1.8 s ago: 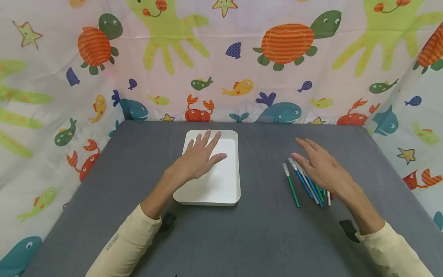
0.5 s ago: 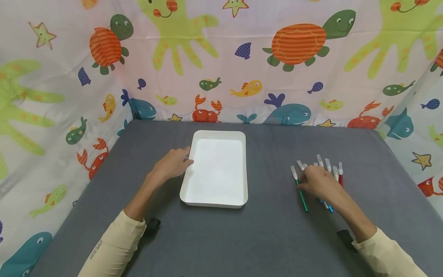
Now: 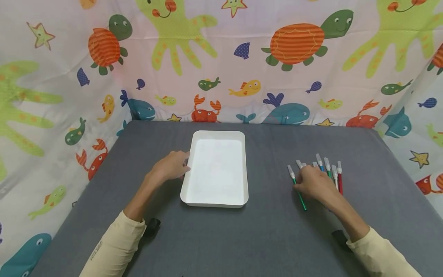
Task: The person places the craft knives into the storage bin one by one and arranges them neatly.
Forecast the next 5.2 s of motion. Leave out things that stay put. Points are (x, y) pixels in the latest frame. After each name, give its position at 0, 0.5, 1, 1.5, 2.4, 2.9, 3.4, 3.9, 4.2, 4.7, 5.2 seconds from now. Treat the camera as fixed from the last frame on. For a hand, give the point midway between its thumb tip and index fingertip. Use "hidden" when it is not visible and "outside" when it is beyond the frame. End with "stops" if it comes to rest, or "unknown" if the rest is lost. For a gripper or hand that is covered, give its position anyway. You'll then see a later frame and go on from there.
green craft knife: (297, 188) (297, 188) (290, 179) (264, 171) (216, 171) (201, 180) (194, 184) stops
right hand: (297, 189) (297, 189) (288, 177) (264, 170) (217, 171) (202, 177) (198, 181) (198, 183) (202, 179) (228, 164) (281, 165)

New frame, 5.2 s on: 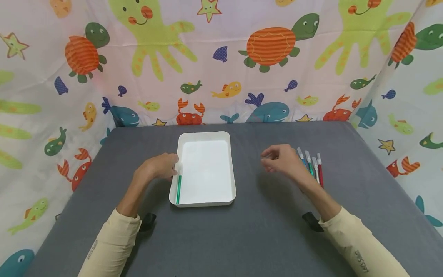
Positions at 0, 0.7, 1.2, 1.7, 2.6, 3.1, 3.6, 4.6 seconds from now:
blue craft knife: (291, 174) (291, 174) (290, 173) (289, 173) (280, 169) (260, 171) (230, 171) (192, 182)
right hand: (263, 160) (292, 168) (291, 172) (292, 174) (279, 167) (260, 169) (232, 170) (193, 178)

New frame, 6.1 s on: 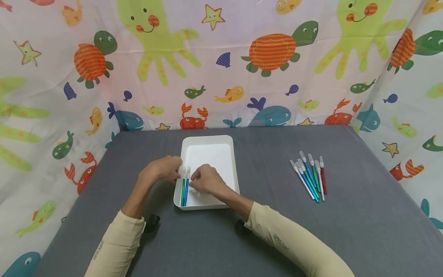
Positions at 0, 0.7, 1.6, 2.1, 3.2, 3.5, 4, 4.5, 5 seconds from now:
silver craft knife: (302, 180) (302, 180) (302, 180) (302, 180) (293, 176) (282, 172) (257, 168) (228, 173) (204, 181)
right hand: (193, 181) (238, 166) (303, 169) (300, 173) (293, 174) (281, 170) (258, 167) (229, 172) (204, 180)

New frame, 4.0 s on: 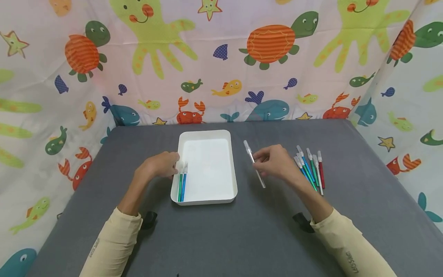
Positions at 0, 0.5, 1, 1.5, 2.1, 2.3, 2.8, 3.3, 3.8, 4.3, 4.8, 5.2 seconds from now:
silver craft knife: (255, 164) (225, 169) (201, 177) (193, 181) (187, 182) stops
right hand: (256, 162) (227, 168) (201, 176) (194, 179) (192, 179) (191, 180) (194, 180) (208, 172) (241, 168) (280, 166) (300, 167) (299, 171)

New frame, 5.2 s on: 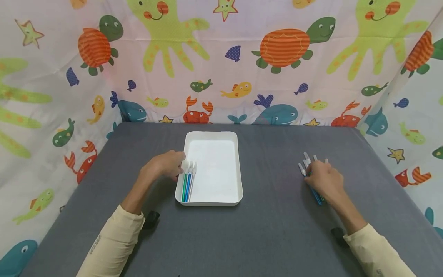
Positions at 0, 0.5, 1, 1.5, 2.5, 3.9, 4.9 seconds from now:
blue craft knife: (310, 183) (309, 183) (308, 183) (294, 177) (243, 174) (201, 182) (195, 182)
right hand: (307, 177) (308, 181) (305, 179) (290, 172) (243, 169) (200, 176) (200, 177)

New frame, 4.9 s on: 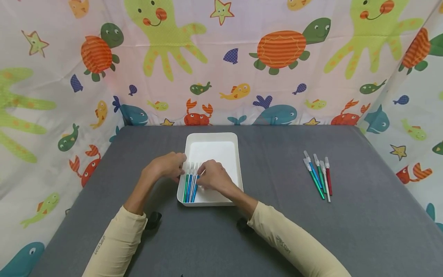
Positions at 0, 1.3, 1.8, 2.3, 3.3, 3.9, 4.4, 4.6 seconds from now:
green craft knife: (314, 178) (314, 178) (314, 178) (314, 178) (309, 176) (293, 169) (265, 169) (254, 167)
right hand: (201, 178) (285, 151) (314, 165) (313, 172) (309, 172) (290, 162) (264, 162) (253, 160)

